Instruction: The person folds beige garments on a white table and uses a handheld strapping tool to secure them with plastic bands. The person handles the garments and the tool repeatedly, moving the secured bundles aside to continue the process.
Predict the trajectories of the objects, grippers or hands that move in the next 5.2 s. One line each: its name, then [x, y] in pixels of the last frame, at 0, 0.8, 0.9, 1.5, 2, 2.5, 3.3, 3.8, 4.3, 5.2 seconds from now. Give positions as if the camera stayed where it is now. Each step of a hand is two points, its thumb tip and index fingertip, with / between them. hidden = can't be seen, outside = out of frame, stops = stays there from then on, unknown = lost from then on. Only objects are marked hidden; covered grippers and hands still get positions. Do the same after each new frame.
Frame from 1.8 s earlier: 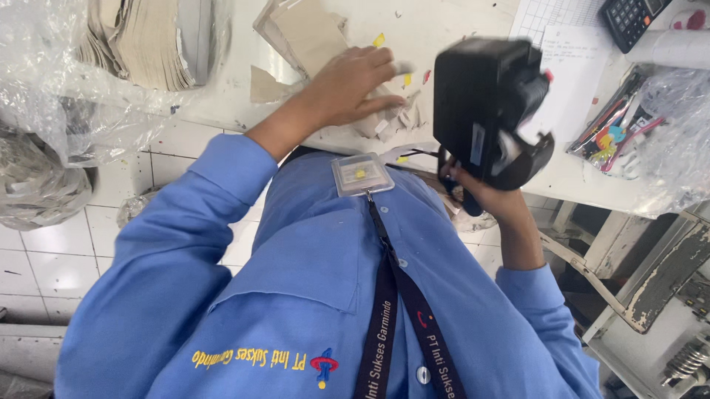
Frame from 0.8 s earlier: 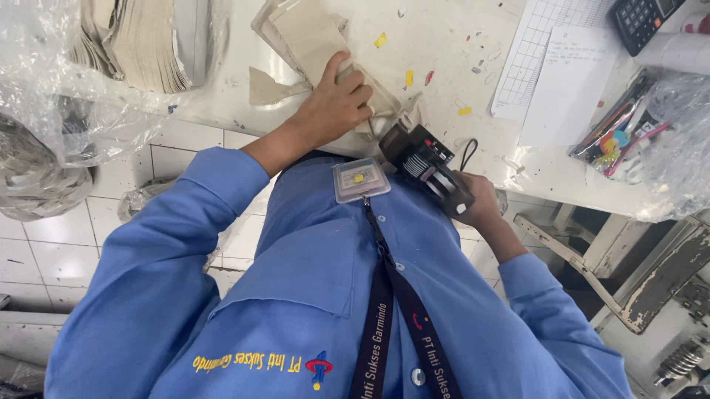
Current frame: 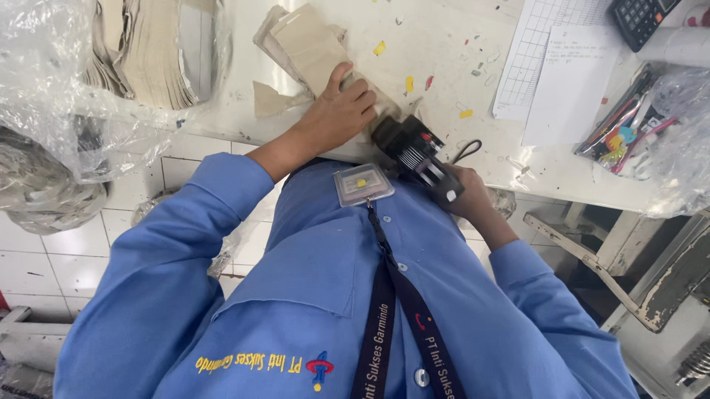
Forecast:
black handheld label gun: [416, 155] [436, 166] [419, 154] [416, 156] [431, 164] [427, 165] [430, 164] [425, 160] [416, 160] [429, 166]
right hand: [441, 200]/[438, 189] [447, 203]/[453, 193] [439, 199]/[442, 185] [442, 197]/[438, 182] [444, 204]/[440, 180] [449, 205]/[454, 190] [439, 201]/[444, 189] [448, 200]/[446, 183] [432, 195]/[442, 185] [439, 203]/[448, 192]

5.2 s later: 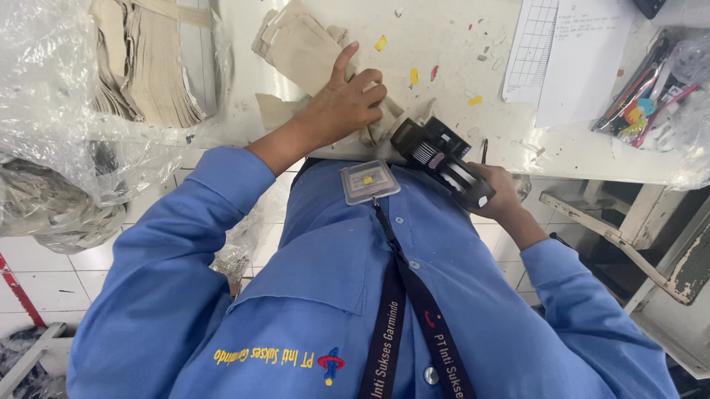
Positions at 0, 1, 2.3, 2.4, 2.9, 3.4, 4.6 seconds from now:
black handheld label gun: [442, 160] [425, 152] [487, 77] stops
stack of beige fabric pieces: [312, 57] [314, 56] [332, 68] [335, 66] [330, 63] [329, 63] [320, 57]
crumpled beige fabric scrap: [426, 110] [426, 110] [460, 128] [464, 126] [468, 122] [468, 119] [448, 107]
left hand: [362, 99]/[364, 114] [366, 98]/[371, 110] [373, 107]/[365, 120] [370, 105]/[368, 117] [375, 108]/[373, 116] [381, 100]/[379, 115] [373, 94]/[368, 94]
right hand: [455, 196]/[463, 185] [453, 192]/[448, 172] [428, 155]/[430, 154] [433, 148]/[434, 141] [428, 143]/[425, 140] [422, 141]/[422, 139] [416, 122]/[429, 103]

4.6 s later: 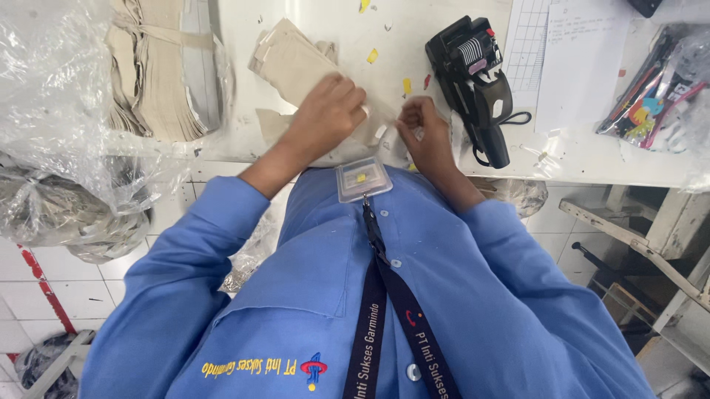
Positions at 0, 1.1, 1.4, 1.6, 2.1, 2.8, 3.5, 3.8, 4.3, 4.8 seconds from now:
black handheld label gun: [472, 83] [421, 161] [418, 154] [431, 156] [429, 161] [421, 160] [418, 156] [415, 155] [429, 161] [422, 163]
crumpled beige fabric scrap: [419, 115] [428, 126] stops
left hand: [359, 106]/[354, 105] [362, 112]/[359, 123] [353, 108]/[360, 119] [355, 112]/[359, 123] [362, 119]/[360, 124] [354, 113]/[356, 123] [353, 110]/[361, 117] [351, 112]/[359, 120] [352, 108]/[354, 122] [353, 114]/[354, 123]
right hand: [402, 131]/[413, 113] [451, 200]/[447, 187] [450, 197]/[447, 183] [453, 199]/[451, 180] [451, 204]/[454, 188] [450, 204]/[455, 189] [442, 192]/[440, 180] [447, 196]/[441, 179] [449, 199]/[447, 186] [456, 202]/[456, 189]

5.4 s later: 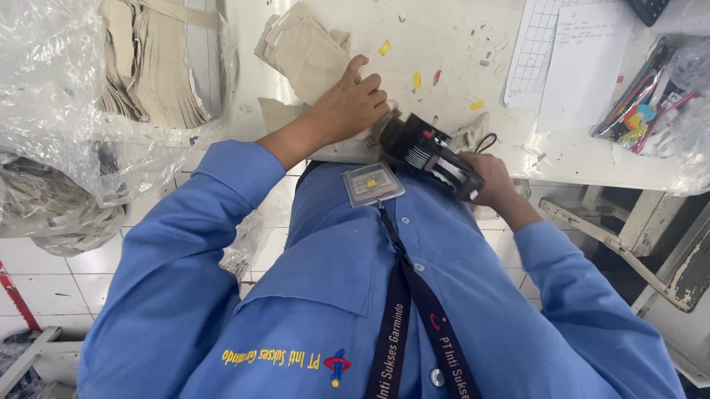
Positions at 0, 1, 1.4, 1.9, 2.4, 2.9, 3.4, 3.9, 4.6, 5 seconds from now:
black handheld label gun: [429, 154] [422, 153] [434, 159] [423, 151] [495, 81] [473, 103] [439, 127] [438, 135] [446, 134] [431, 131]
stack of beige fabric pieces: [313, 62] [312, 60] [312, 60] [314, 57] [342, 61] [323, 46] [319, 35] [313, 40] stops
left hand: [366, 100]/[373, 110] [362, 100]/[371, 110] [367, 103]/[371, 112] [369, 96]/[371, 111] [327, 82]/[320, 67] [384, 82]/[383, 94] [378, 79]/[378, 92] [374, 80]/[383, 88] [370, 83]/[374, 96] [372, 81]/[376, 91]
right hand: [453, 190]/[458, 178] [447, 190]/[451, 181] [462, 198]/[466, 186] [454, 192]/[446, 183] [486, 135]/[504, 116] [481, 154]/[497, 149] [464, 171]/[465, 157] [471, 174]/[464, 155] [474, 171]/[482, 164] [464, 170]/[460, 150]

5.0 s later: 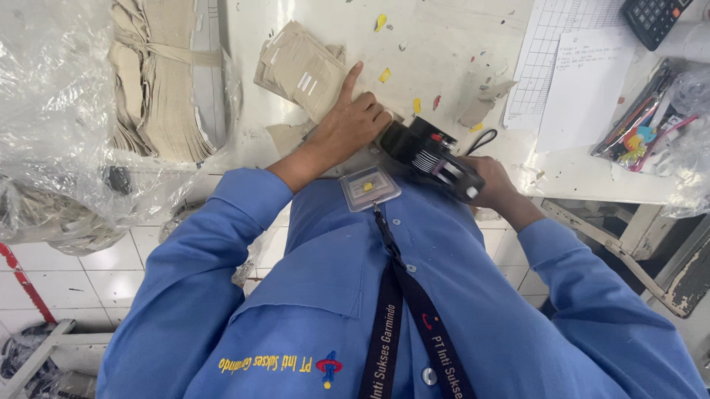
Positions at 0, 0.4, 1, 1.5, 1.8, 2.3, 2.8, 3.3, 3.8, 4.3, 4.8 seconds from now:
black handheld label gun: [430, 156] [438, 158] [450, 160] [428, 152] [429, 151] [449, 160] [430, 151] [442, 159] [450, 161] [440, 157] [433, 152]
right hand: [461, 196]/[458, 175] [464, 196]/[469, 188] [467, 199]/[476, 188] [461, 193]/[457, 178] [459, 192]/[460, 177] [472, 197]/[481, 185] [458, 191]/[468, 177] [465, 193]/[480, 186] [475, 200]/[487, 192] [466, 198]/[475, 190] [459, 193]/[470, 186]

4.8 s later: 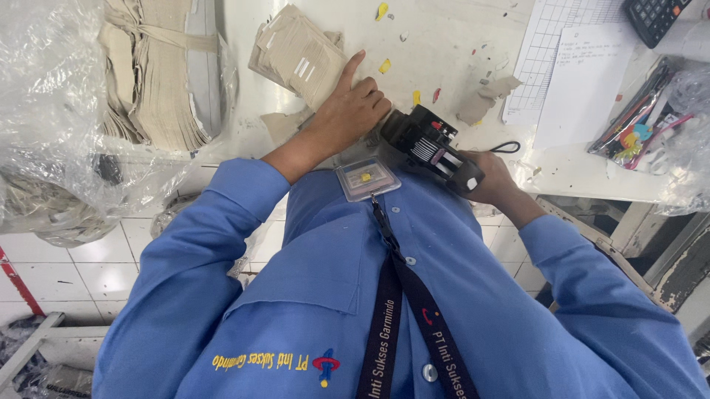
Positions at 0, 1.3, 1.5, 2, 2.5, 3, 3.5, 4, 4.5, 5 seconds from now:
black handheld label gun: [430, 147] [422, 143] [443, 162] [428, 156] [445, 162] [452, 151] [445, 148] [455, 151] [430, 131] [516, 172]
stack of beige fabric pieces: [306, 64] [307, 62] [307, 66] [308, 65] [313, 67] [315, 62] [314, 66] [313, 64] [314, 62] [320, 71]
left hand: [369, 106]/[375, 113] [367, 114]/[374, 114] [373, 107]/[368, 121] [371, 114]/[373, 114] [374, 100]/[376, 114] [375, 108]/[368, 117] [371, 104]/[378, 116] [372, 95]/[372, 115] [376, 109]/[384, 111] [441, 186]/[468, 124]
right hand: [456, 188]/[466, 181] [453, 192]/[453, 176] [466, 202]/[472, 195] [452, 191]/[461, 189] [472, 203]/[471, 196] [478, 187]/[489, 177] [468, 186]/[472, 179] [480, 192]/[486, 184] [464, 168]/[469, 158] [542, 242]/[527, 200]

